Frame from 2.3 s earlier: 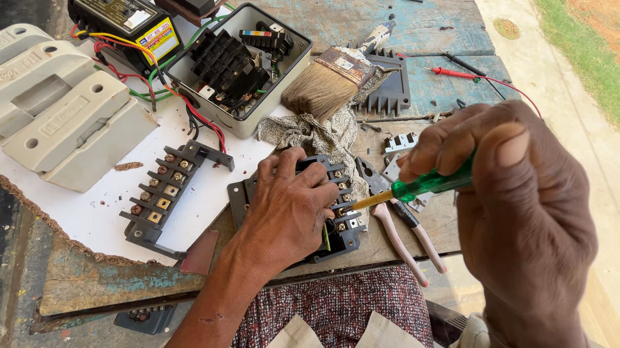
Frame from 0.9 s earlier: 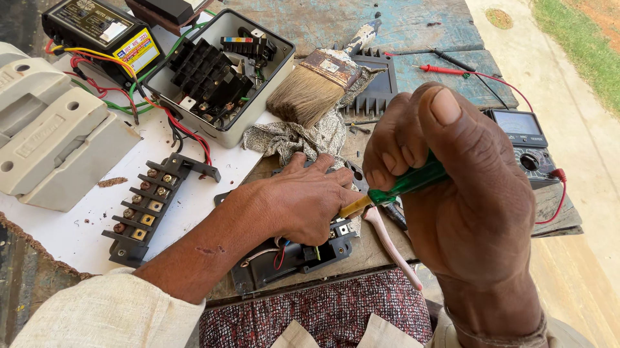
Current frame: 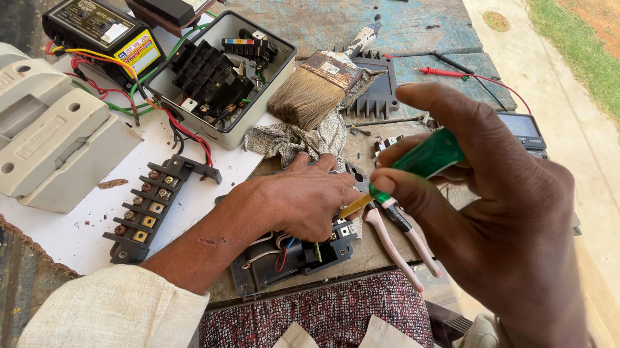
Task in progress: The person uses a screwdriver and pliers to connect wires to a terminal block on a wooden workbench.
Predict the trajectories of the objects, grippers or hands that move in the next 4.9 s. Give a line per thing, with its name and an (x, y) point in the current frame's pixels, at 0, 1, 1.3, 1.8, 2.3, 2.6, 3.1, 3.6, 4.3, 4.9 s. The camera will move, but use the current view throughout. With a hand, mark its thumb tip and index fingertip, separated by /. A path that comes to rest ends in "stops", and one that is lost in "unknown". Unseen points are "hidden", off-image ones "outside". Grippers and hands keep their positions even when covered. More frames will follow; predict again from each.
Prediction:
green-handled screwdriver: (397, 176) (400, 177) (399, 181) (404, 187) (397, 187) (396, 190) (380, 209) (386, 194) (379, 195) (397, 201)
black terminal block housing with wires: (291, 237) (291, 236) (291, 240) (294, 242) (291, 242) (292, 245) (290, 237) (293, 245) (279, 245) (280, 242)
left hand: (313, 228)/(348, 209) (316, 227)/(364, 211) (314, 226)/(368, 206) (314, 226)/(361, 214) (314, 228)/(367, 213) (314, 227)/(370, 214) (312, 223)/(357, 216) (314, 224)/(357, 217) (312, 221)/(341, 212) (308, 218)/(307, 216)
right hand: (376, 161)/(405, 76) (379, 170)/(411, 111) (389, 183)/(413, 128) (403, 195)/(432, 145) (394, 193)/(416, 139) (382, 184)/(397, 137) (376, 207)/(368, 144) (373, 178)/(388, 123) (373, 216)/(383, 169) (396, 224)/(382, 153)

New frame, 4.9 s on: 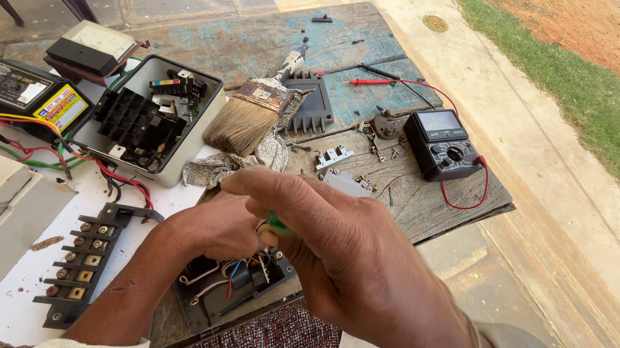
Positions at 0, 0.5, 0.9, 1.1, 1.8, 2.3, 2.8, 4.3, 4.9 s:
green-handled screwdriver: (276, 223) hidden hidden hidden hidden hidden (252, 213) (280, 212) (222, 206)
black terminal block housing with wires: (231, 269) (231, 251) (224, 257) (224, 253) (239, 248) (240, 252) (227, 251) (234, 242) (231, 241)
left hand: (256, 240)/(257, 237) (292, 232)/(282, 204) (309, 253)/(283, 200) (303, 264)/(279, 201) (285, 294)/(266, 199) (286, 296)/(264, 205) (293, 289)/(266, 203) (287, 289)/(262, 242) (291, 282)/(255, 205)
right hand: (286, 244)/(248, 184) (246, 223)/(270, 272) (234, 164)/(267, 229) (250, 149)/(244, 209) (250, 148)/(268, 203) (306, 163)/(295, 211) (203, 202)/(244, 246) (356, 145)/(344, 204) (270, 175)/(313, 215)

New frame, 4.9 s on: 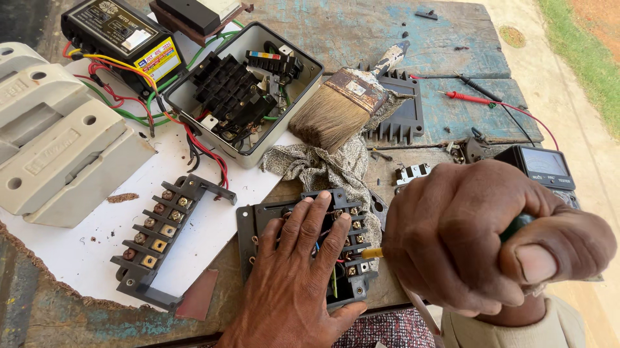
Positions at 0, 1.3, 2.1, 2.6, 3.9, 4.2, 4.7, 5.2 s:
green-handled screwdriver: (387, 251) (391, 257) (431, 252) (390, 278) (412, 304) (401, 301) (383, 294) (383, 295)
black terminal block housing with wires: (305, 249) (305, 252) (313, 262) (311, 256) (316, 255) (310, 254) (307, 251) (305, 250)
left hand: (361, 309)/(339, 218) (366, 310)/(327, 216) (308, 279)/(317, 235) (356, 327)/(310, 198) (364, 324)/(320, 202) (360, 321)/(324, 193) (370, 311)/(323, 194) (373, 310)/(320, 193)
right hand: (524, 256)/(511, 294) (508, 180)/(477, 245) (551, 159)/(508, 212) (490, 203)/(453, 252) (531, 335)/(488, 340) outside outside (515, 329)/(471, 345)

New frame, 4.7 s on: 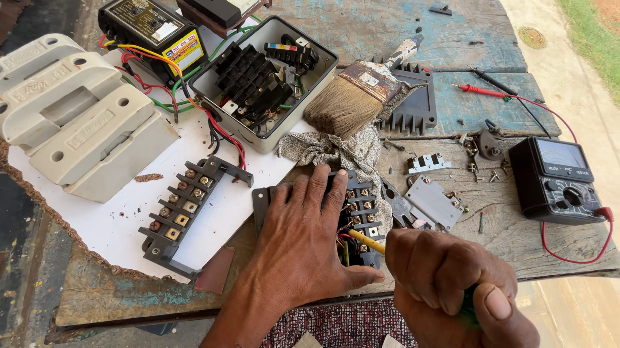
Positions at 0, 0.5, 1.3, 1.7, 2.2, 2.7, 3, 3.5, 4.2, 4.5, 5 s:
green-handled screwdriver: (389, 251) (389, 251) (376, 260) (357, 243) (461, 264) (372, 233) (355, 224) (353, 221) (358, 202) (372, 201) (449, 336)
black terminal block housing with wires: (318, 224) (316, 224) (313, 223) (314, 220) (318, 219) (319, 224) (314, 224) (312, 228) (321, 227) (321, 229) (337, 241)
left hand: (376, 281)/(334, 171) (379, 281)/(331, 170) (373, 276)/(330, 174) (369, 273)/(330, 166) (375, 277)/(334, 173) (370, 255)/(327, 167) (367, 254)/(327, 161) (371, 259)/(320, 160) (366, 256)/(327, 164) (366, 255)/(323, 162) (339, 287)/(326, 173)
right hand: (502, 292)/(456, 308) (510, 270)/(470, 295) (491, 328)/(446, 332) (456, 299)/(418, 309) (619, 312)/(547, 324) (474, 273)/(433, 285) (442, 256)/(410, 271) (436, 186)/(400, 226) (446, 205)/(408, 231) (487, 165)/(434, 207) (379, 301)/(403, 262)

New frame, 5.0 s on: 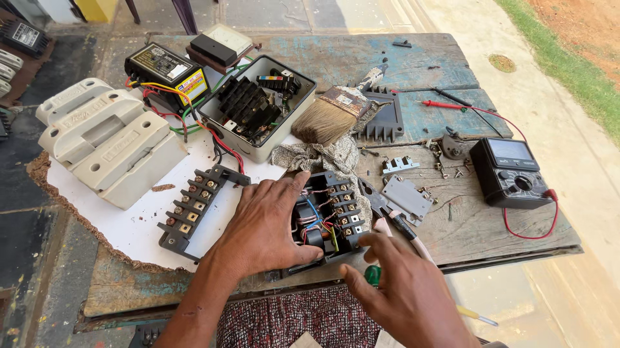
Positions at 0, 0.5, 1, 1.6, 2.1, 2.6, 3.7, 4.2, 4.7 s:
green-handled screwdriver: (402, 288) (392, 239) (408, 256) (410, 232) (412, 217) (503, 250) (474, 220) (473, 221) (483, 225)
black terminal block housing with wires: (312, 222) (327, 231) (331, 236) (330, 230) (332, 217) (338, 213) (337, 205) stops
left hand: (315, 260)/(300, 169) (349, 268)/(289, 203) (324, 266)/(305, 228) (321, 263)/(309, 227) (336, 268)/(317, 212) (349, 265)/(323, 212) (344, 241)/(320, 204) (347, 245)/(320, 203) (337, 254)/(338, 233)
right hand: (345, 264)/(366, 235) (355, 240)/(366, 203) (364, 242)/(372, 239) (372, 214)/(375, 207) (372, 207)/(375, 195) (457, 220)/(465, 217) (441, 204)/(450, 184) (441, 217)/(455, 198) (394, 264)/(412, 216)

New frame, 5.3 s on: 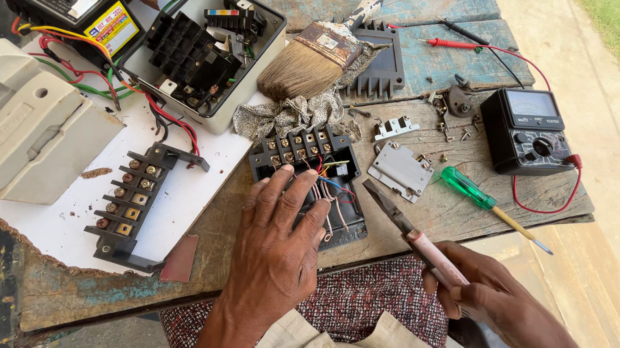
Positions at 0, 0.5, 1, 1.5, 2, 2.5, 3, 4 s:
pink-handled pliers: (415, 238) (386, 288) (378, 281) (375, 282) (395, 286) (404, 262) (412, 254) (406, 258)
left hand: (316, 235)/(324, 204) (334, 225)/(347, 208) (334, 224)/(347, 206) (333, 220)/(344, 204) (333, 221)/(346, 204) (331, 221)/(345, 211) (328, 219)/(347, 205) (329, 213)/(350, 196)
right hand: (453, 296)/(422, 248) outside/(397, 310) (423, 343)/(378, 297) (399, 325)/(386, 301) (422, 332)/(399, 291) (414, 306)/(426, 243) (418, 298)/(437, 237) (405, 305)/(414, 245)

